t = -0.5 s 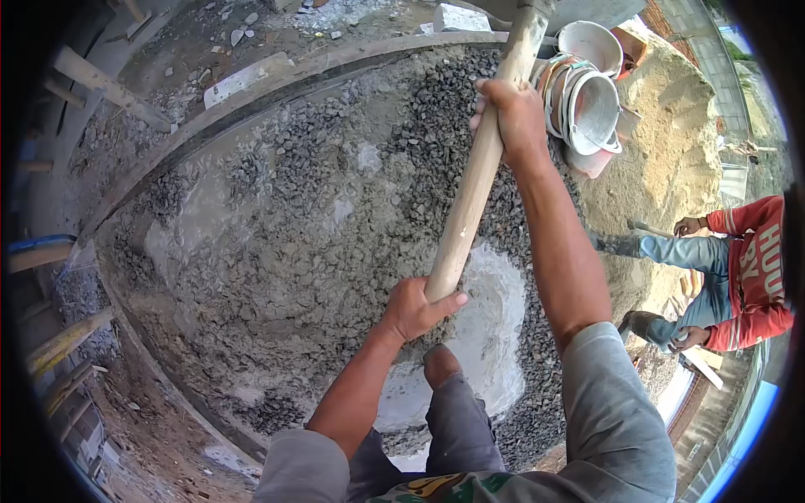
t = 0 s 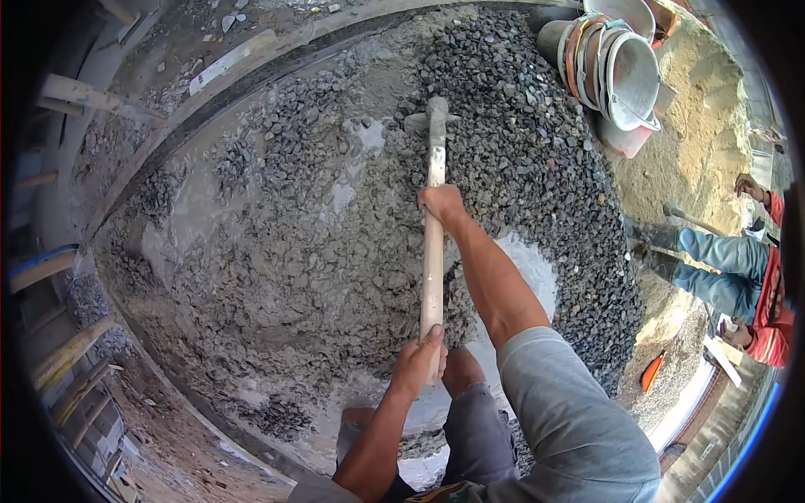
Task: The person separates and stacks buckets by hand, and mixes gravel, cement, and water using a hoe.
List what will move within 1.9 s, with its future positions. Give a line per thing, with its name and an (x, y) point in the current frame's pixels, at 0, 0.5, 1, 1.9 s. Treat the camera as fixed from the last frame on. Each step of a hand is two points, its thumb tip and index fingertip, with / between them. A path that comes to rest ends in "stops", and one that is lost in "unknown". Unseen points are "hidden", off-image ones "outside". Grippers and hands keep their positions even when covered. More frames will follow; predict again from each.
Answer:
hoe with wooden handle: (435, 226) (379, 354) (476, 345) (392, 213)
left hand: (437, 328)/(443, 353) (367, 476)/(370, 486) (388, 502)/(381, 488) (395, 300)/(415, 326)
right hand: (420, 195)/(427, 199) (374, 315)/(377, 318) (432, 381)/(436, 378) (386, 177)/(397, 174)

